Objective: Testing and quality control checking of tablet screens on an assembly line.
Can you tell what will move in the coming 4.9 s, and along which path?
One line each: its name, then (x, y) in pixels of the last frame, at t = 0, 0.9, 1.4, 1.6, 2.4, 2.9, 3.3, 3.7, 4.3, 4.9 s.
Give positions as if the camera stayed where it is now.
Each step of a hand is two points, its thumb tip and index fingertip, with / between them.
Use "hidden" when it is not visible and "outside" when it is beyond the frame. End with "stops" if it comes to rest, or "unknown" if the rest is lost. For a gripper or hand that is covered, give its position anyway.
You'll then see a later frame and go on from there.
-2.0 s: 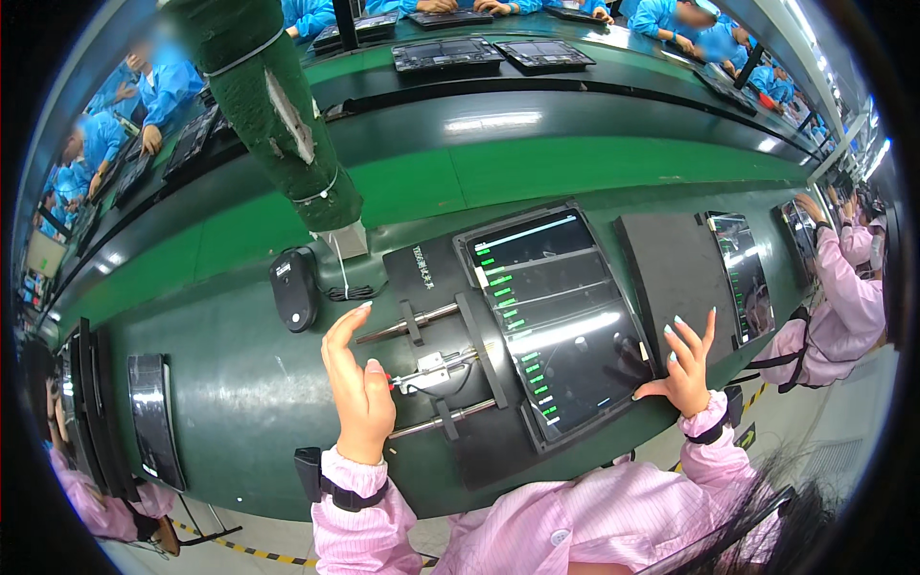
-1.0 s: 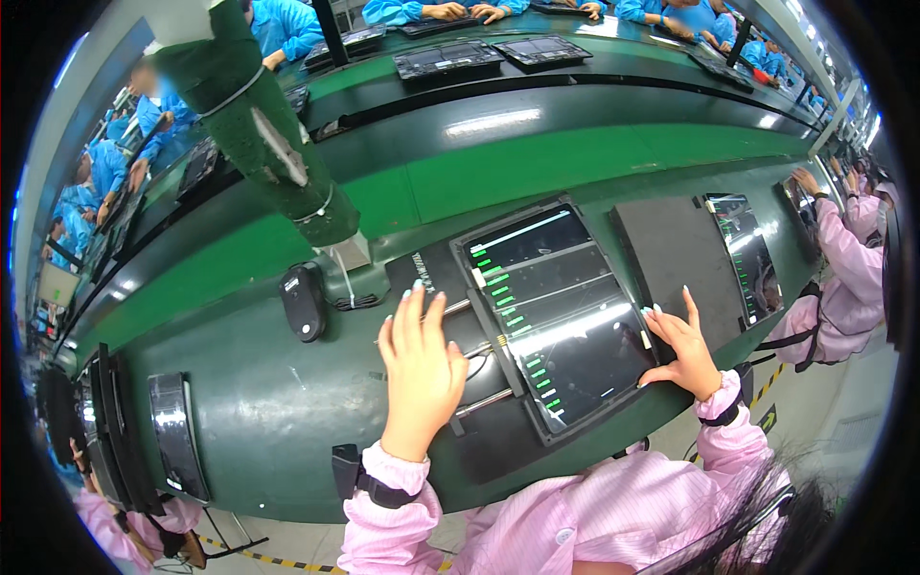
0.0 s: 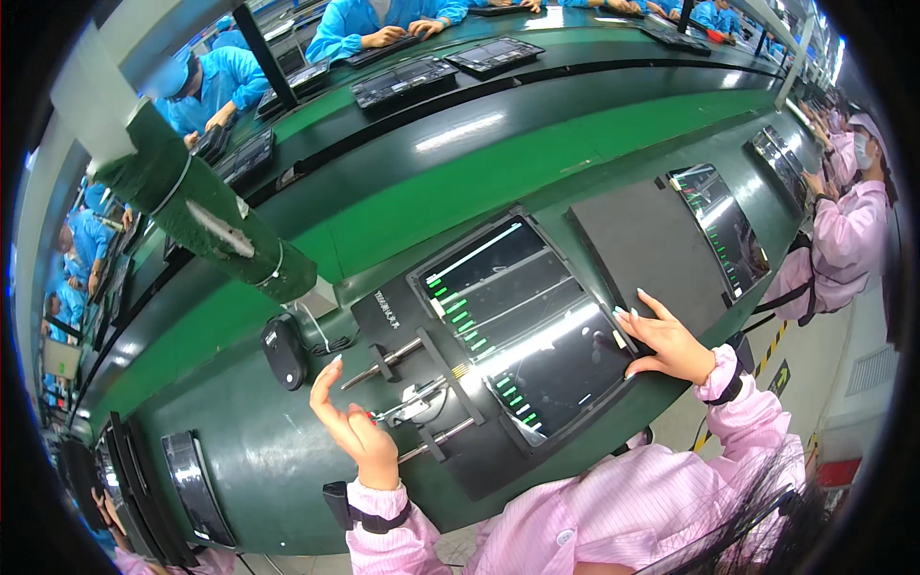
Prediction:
red-handled toggle clamp: (401, 407) (399, 405) (399, 404) (403, 403) (397, 406) (397, 405) (409, 396) (413, 391) (412, 400) (412, 400)
left hand: (359, 411)/(336, 369) (352, 409)/(330, 364) (353, 406)/(332, 361) (356, 406)/(336, 362) (363, 405)/(341, 363) (369, 407)/(340, 365) (394, 390)/(366, 350) (409, 377)/(384, 338) (338, 361)/(328, 344) (302, 358)/(280, 336)
right hand: (628, 378)/(623, 314) (635, 294)/(601, 264) (608, 324)/(602, 265) (578, 393)/(581, 317) (539, 445)/(509, 413) (519, 416)/(500, 390) (520, 419)/(507, 389) (522, 419)/(503, 386) (573, 278)/(565, 271) (589, 234)/(582, 244)

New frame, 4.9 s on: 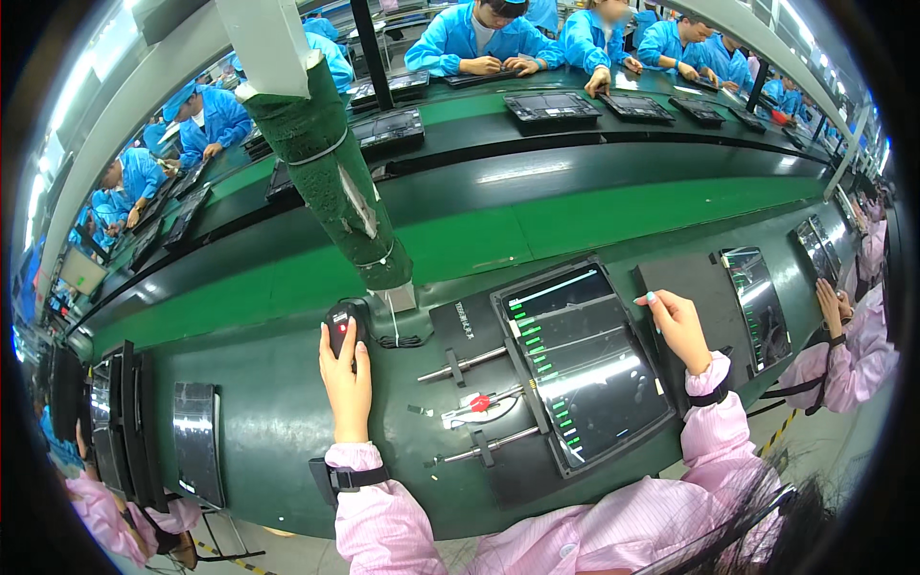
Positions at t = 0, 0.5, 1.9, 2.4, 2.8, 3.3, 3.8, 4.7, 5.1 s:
tablet with green test list: (584, 365) (584, 365) (584, 365) (596, 359) (708, 314) stops
tablet with one red test line: (756, 308) (756, 308) (756, 308) (756, 308) (756, 308) (756, 308) (751, 303) (759, 299) (778, 286)
red-handled toggle clamp: (482, 407) (482, 407) (459, 414) stops
left hand: (363, 347)/(347, 321) (460, 396)/(437, 345) (416, 397)/(401, 362) (414, 394)/(400, 359) (399, 403)/(392, 355) (389, 402)/(381, 359) (397, 392)/(390, 352) (395, 384)/(388, 354) (357, 433)/(371, 399)
right hand: (651, 295)/(642, 303) (623, 339)/(625, 310) (682, 323)/(674, 279) (655, 318)/(632, 325) (754, 299)/(733, 294) (772, 274)/(769, 275) (781, 304)/(781, 310) (802, 284)/(794, 289) (812, 286)/(790, 288)

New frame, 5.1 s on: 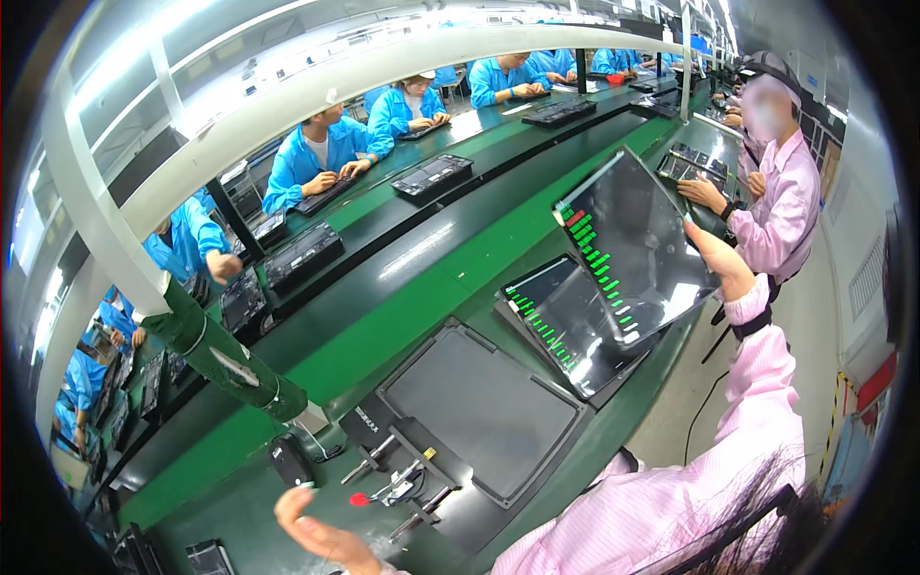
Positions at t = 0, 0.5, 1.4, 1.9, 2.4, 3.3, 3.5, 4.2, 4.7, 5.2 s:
tablet with one red test line: (637, 249) (530, 311) (504, 375) (503, 378) (486, 391) (484, 408) (484, 408) (484, 408) (484, 408) (487, 392)
red-handled toggle clamp: (385, 490) (385, 490) (385, 490) (385, 490) (388, 490) (415, 478) (421, 476) (407, 485) stops
left hand: (300, 519)/(306, 494) (501, 440)/(508, 445) (551, 473)/(548, 460) (312, 494)/(317, 480) (334, 490)/(338, 474) (405, 455)/(367, 426) (427, 453)/(382, 424) (305, 462)/(276, 461) (311, 464)/(282, 455) (310, 464)/(287, 454)
right hand: (683, 221)/(664, 237) (649, 289)/(580, 311) (594, 332)/(555, 356) (551, 336)/(538, 353) (536, 347)/(527, 367) (535, 335)/(530, 339) (533, 337)/(526, 341) (535, 344)/(532, 351) (538, 341)/(532, 345) (548, 346)/(522, 333)

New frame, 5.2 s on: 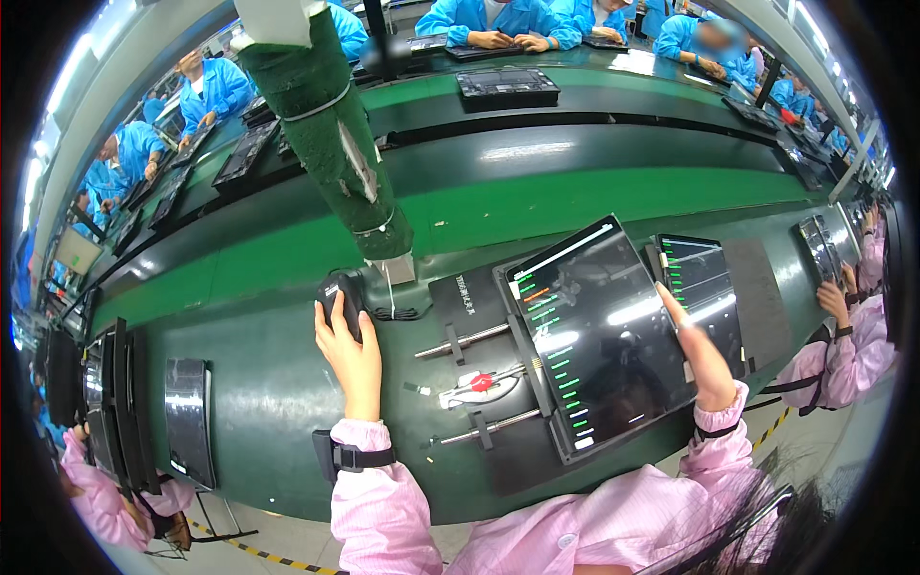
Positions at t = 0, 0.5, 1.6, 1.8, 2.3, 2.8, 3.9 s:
tablet with green test list: (706, 299) (706, 299) (706, 299) (706, 299) (706, 299) (706, 299) (578, 156)
tablet with one red test line: (604, 331) (636, 333) (815, 293) (815, 293) (815, 293) (815, 293) (664, 163)
dark gray foam pad: (743, 299) (743, 299) (743, 299) (743, 299) (743, 299) (743, 299) (615, 169)
left hand: (361, 317)/(340, 295) (492, 365)/(501, 302) (507, 479)/(507, 463) (459, 484)/(458, 470) (419, 412)/(424, 398) (397, 392)/(402, 378) (328, 373)/(339, 359)
right hand: (683, 320)/(659, 291) (749, 348)/(683, 320) (812, 325)/(805, 319) (731, 391)/(751, 375) (692, 387)/(732, 367) (710, 332)/(722, 325) (643, 202)/(689, 200)

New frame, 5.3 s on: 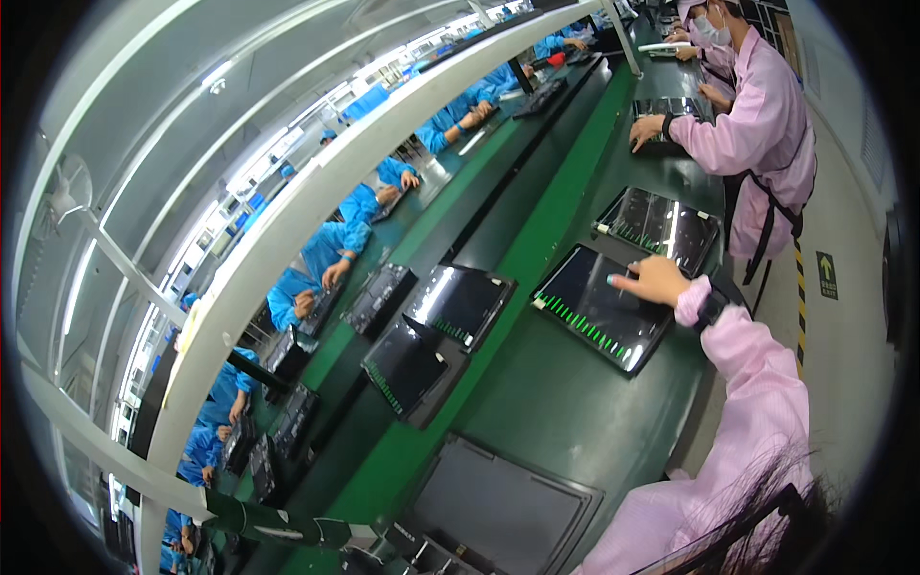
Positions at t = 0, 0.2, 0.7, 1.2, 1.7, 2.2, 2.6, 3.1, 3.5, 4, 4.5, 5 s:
tablet with green test list: (602, 306) (596, 388) (590, 439) (561, 426) (462, 448) (467, 448) (469, 454) (474, 466) (496, 497) (481, 513) (492, 512) (495, 510)
tablet with green test list: (658, 229) (662, 292) (666, 332) stops
dark gray foam pad: (630, 264) (630, 329) (608, 394) stops
left hand: outside/(401, 574) outside outside outside (449, 531)/(453, 530) (456, 530)/(455, 531) (526, 503)/(515, 493) (444, 553)/(434, 552) (428, 573)/(426, 561) outside outside outside
right hand: (615, 282)/(642, 278) (618, 377)/(644, 350) (654, 372)/(637, 377) (597, 409)/(598, 414) (515, 414)/(497, 435) (529, 411)/(497, 435) (529, 416)/(500, 438) (517, 438)/(508, 454) (500, 467)/(520, 460) (480, 481)/(504, 476) (504, 470)/(534, 476) (514, 498)/(507, 454)

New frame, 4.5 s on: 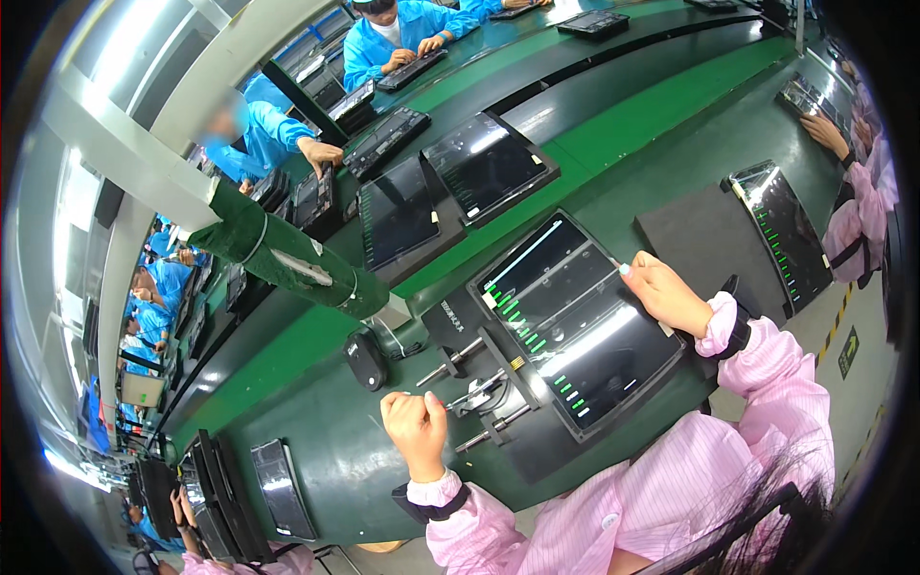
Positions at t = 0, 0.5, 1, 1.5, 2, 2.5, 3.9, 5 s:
tablet with green test list: (579, 321) (578, 322) (578, 322) (578, 322) (578, 322) (578, 322) (713, 254) (702, 269)
red-handled toggle clamp: (467, 398) (470, 399) (484, 389) (477, 392) stops
left hand: (430, 393)/(433, 413) (431, 385)/(444, 405) (466, 363)/(465, 391) (366, 373)/(346, 373) (384, 366)/(352, 355) (392, 371)/(362, 362) (660, 411)/(674, 412) (429, 394)/(436, 388)
right hand: (626, 268)/(640, 295) (618, 310)/(621, 258) (620, 311)/(622, 258) (628, 289)/(622, 260) (629, 280)/(621, 262) (628, 282)/(620, 264) (800, 232)/(759, 232) (776, 336)/(799, 304)

